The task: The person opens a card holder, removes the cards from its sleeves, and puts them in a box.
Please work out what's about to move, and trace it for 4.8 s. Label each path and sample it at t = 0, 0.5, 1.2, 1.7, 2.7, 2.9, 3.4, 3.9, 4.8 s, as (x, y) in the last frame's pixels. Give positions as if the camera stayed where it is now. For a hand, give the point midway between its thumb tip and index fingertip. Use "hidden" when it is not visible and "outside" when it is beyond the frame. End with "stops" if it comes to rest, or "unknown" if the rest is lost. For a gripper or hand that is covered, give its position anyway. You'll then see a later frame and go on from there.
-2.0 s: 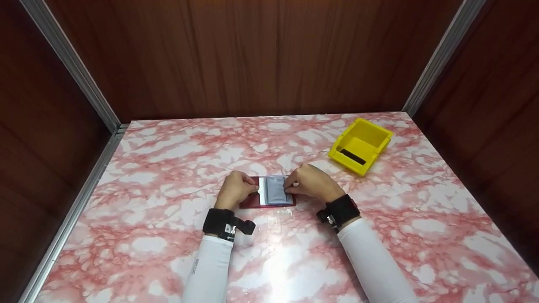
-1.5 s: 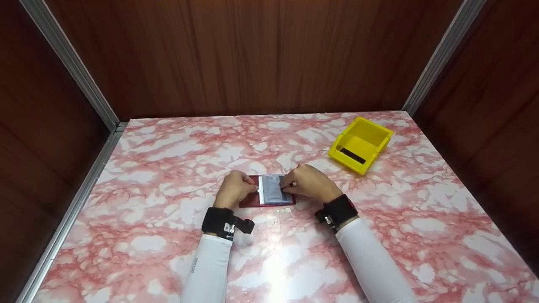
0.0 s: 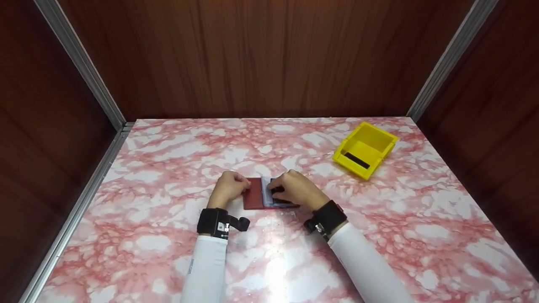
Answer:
left hand: (254, 183) (251, 182) (248, 180) (255, 177) (273, 186) stops
right hand: (274, 190) (265, 186) (260, 193) (281, 181) (289, 191) stops

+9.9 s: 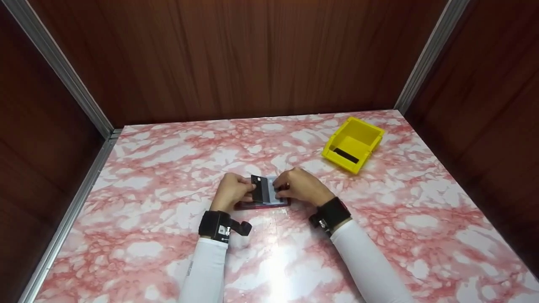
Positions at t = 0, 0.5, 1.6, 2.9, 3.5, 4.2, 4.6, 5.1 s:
black chip card: (260, 189) (260, 188) (254, 187) (265, 179) (268, 177) (279, 165) (320, 140) (350, 138)
left hand: (258, 184) (257, 183) (252, 181) (263, 174) (266, 173) (262, 174) stops
right hand: (277, 190) (278, 190) (277, 190) (277, 181) (281, 179) (293, 165) (330, 140) (363, 134)

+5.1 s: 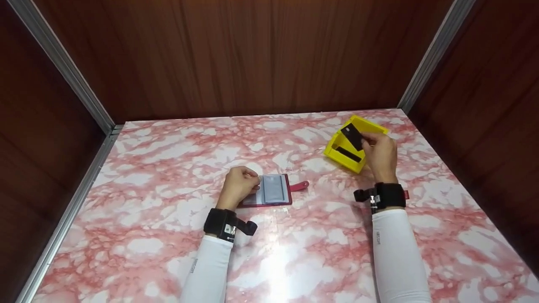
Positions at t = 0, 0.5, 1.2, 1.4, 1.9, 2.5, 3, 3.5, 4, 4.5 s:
black chip card: (353, 136) (347, 148) (345, 148) (344, 150) (343, 150) (343, 150) (349, 152) stops
right hand: (367, 133) (360, 140) (355, 144) (353, 146) (354, 149) (356, 148) (352, 137) (304, 158) (284, 183) (282, 187)

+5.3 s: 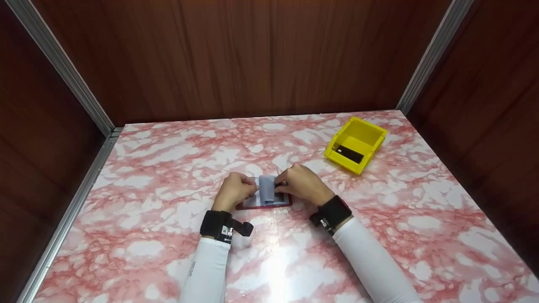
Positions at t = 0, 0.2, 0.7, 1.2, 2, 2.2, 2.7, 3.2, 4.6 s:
left hand: (260, 185) (260, 185) (257, 181) (250, 179) (245, 178) (245, 178) (248, 175) (259, 178) (264, 187)
right hand: (277, 187) (279, 183) (275, 185) (261, 189) (260, 196) (259, 196) (264, 188) (286, 185) (283, 188)

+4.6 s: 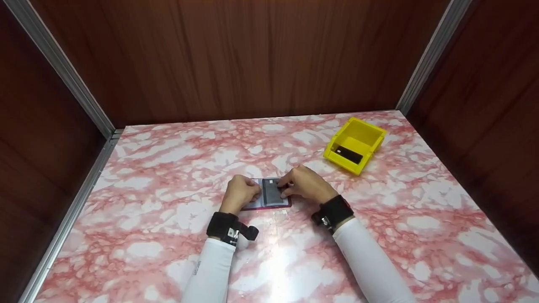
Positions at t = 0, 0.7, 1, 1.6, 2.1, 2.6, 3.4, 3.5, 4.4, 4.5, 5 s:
black chip card: (274, 192) (271, 192) (269, 192) (269, 191) (268, 192) (267, 191) (268, 191) (267, 191) (264, 190) stops

